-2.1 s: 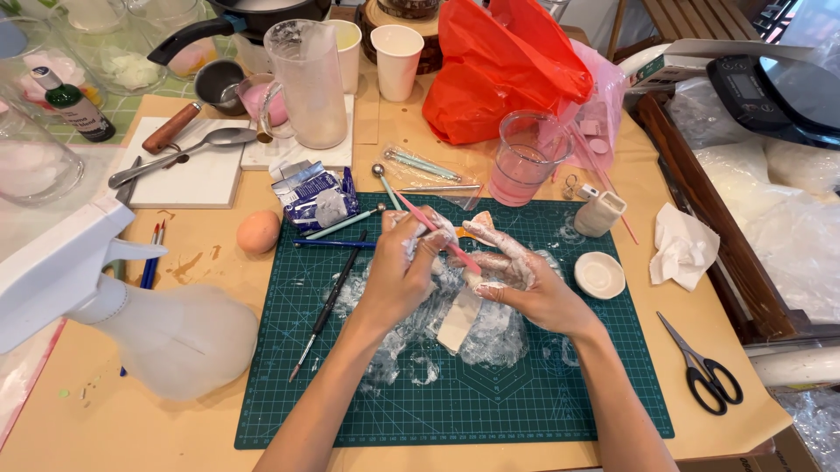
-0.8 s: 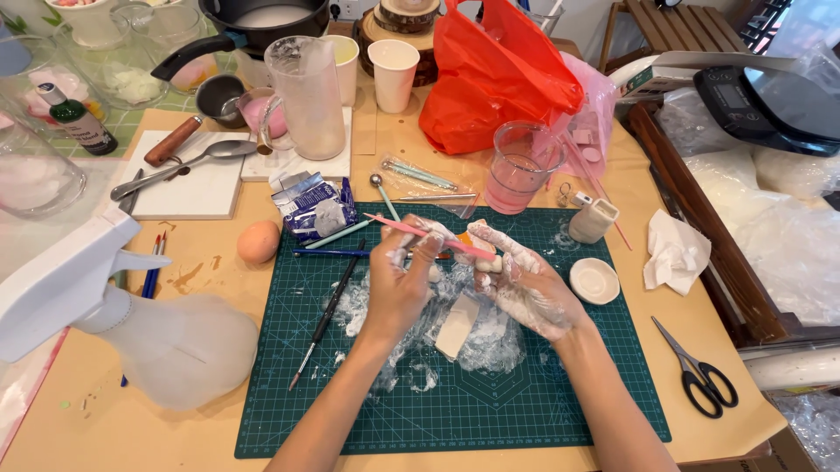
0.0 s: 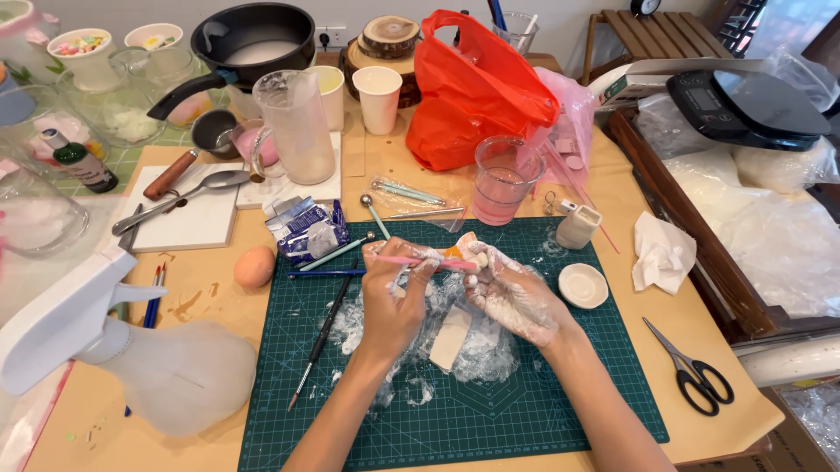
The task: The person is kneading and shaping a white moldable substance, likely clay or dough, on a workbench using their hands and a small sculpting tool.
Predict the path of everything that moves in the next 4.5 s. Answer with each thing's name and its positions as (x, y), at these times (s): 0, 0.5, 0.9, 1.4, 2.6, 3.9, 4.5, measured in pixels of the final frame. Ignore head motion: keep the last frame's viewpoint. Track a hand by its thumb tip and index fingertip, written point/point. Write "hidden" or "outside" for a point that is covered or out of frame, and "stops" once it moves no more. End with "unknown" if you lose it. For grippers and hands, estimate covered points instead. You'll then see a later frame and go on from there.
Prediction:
left hand: (432, 261)/(435, 260) (438, 265)/(439, 263) (449, 273)/(449, 266) (447, 270)/(449, 260) (434, 260)/(432, 262) (433, 256)/(431, 257) (427, 254)/(426, 259)

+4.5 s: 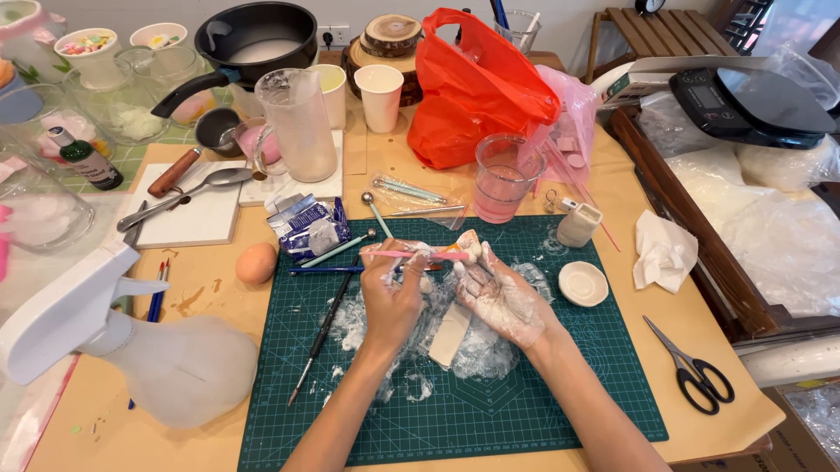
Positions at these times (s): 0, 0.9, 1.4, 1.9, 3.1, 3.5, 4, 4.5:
pink sculpting tool: (419, 254) (419, 262) (419, 258) (423, 256) (431, 268) (435, 273) (425, 267) (440, 274)
left hand: (426, 253)/(426, 257) (434, 261)/(433, 266) (432, 257)/(428, 265) (434, 258)/(433, 258) (442, 268)/(439, 269) (449, 271)/(448, 275) (438, 263)/(438, 259) (453, 272)/(451, 273)

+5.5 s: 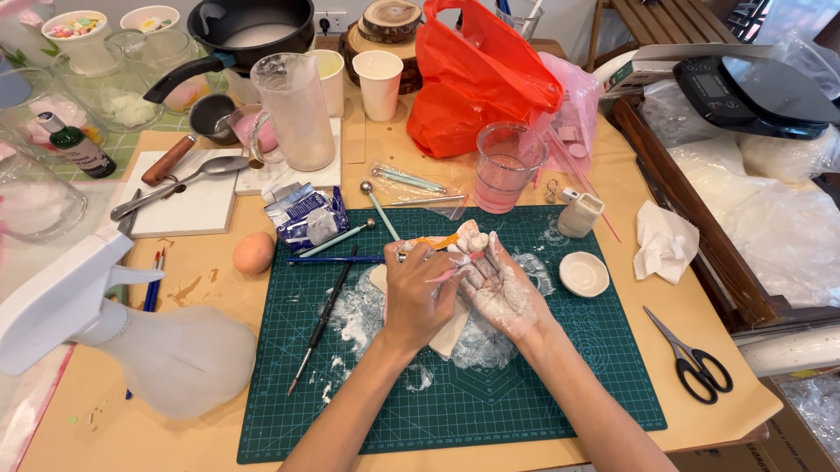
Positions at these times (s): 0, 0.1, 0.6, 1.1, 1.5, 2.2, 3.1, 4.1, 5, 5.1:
pink sculpting tool: (449, 271) (449, 276) (438, 263) (432, 258) (437, 261) (448, 276) (437, 265) (392, 277) hidden hidden
small lump of white clay: (476, 243) (475, 243) (475, 241) (472, 244) (473, 241) (474, 242) (474, 240) (483, 239) (454, 259) (447, 256)
left hand: (454, 275)/(461, 264) (456, 274)/(461, 263) (449, 262)/(446, 266) (443, 254)/(441, 259) (449, 260)/(445, 265) (455, 272)/(459, 264) (450, 263)/(448, 260) (398, 225)/(387, 237) (449, 267)/(441, 251) (446, 264)/(435, 247)
right hand: (497, 238)/(477, 236) (495, 239)/(476, 235) (494, 239)/(480, 237) (492, 241)/(479, 237) (493, 240)/(481, 236) (495, 240)/(482, 234) (493, 240)/(477, 235) (505, 230)/(479, 227) (484, 247)/(454, 258) (470, 258)/(447, 258)

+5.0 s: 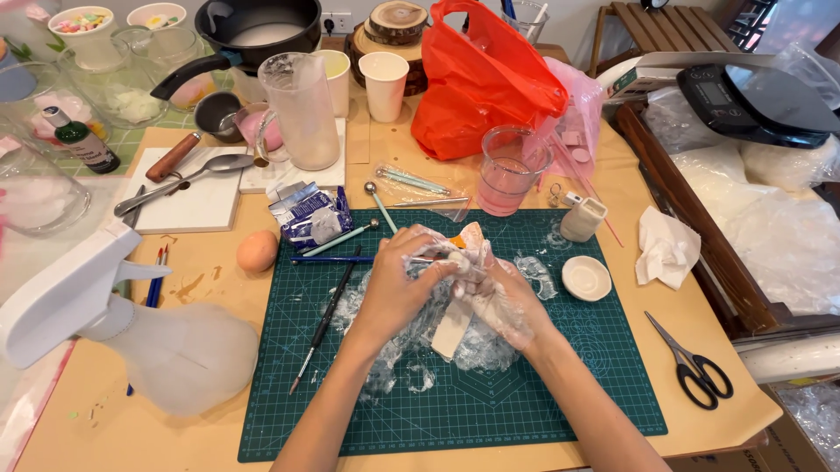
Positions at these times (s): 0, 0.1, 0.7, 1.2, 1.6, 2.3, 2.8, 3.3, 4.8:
right hand: (490, 249)/(460, 260) (476, 259)/(453, 259) (469, 263)/(451, 258) (471, 259)/(453, 250) stops

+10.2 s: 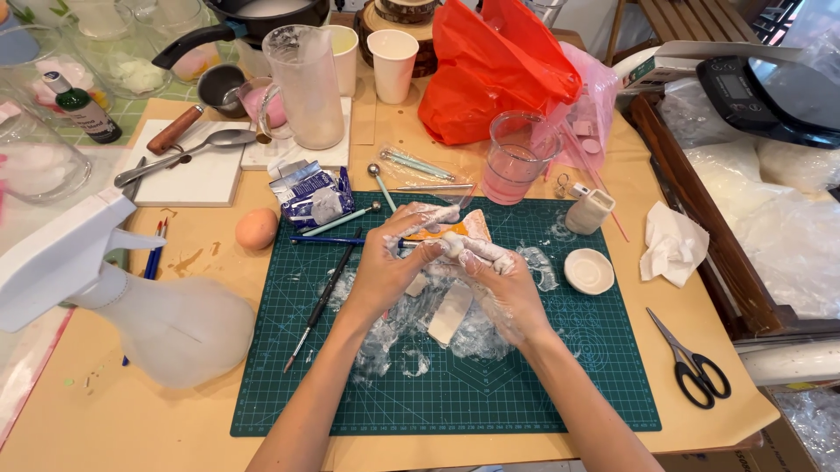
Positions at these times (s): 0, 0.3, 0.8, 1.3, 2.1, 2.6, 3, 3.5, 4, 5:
small lump of white clay: (453, 246) (449, 249) (450, 249) (452, 250) (469, 239) (467, 242) (466, 251) (472, 252) (497, 235) (500, 239)
left hand: (449, 248)/(453, 220) (448, 255)/(455, 233) (443, 256)/(452, 232) (446, 253)/(450, 232) (452, 259)/(451, 228) (448, 255)/(458, 231) (461, 265)/(453, 217) (462, 269)/(464, 243) (441, 242)/(434, 212) (441, 241)/(437, 219)
right hand: (463, 255)/(443, 239) (462, 259)/(445, 245) (461, 260)/(444, 242) (466, 256)/(444, 248) (482, 245)/(460, 229) (480, 249)/(459, 233) (477, 253)/(457, 250) (493, 262)/(476, 244) (493, 246)/(497, 233) (501, 256)/(496, 224)

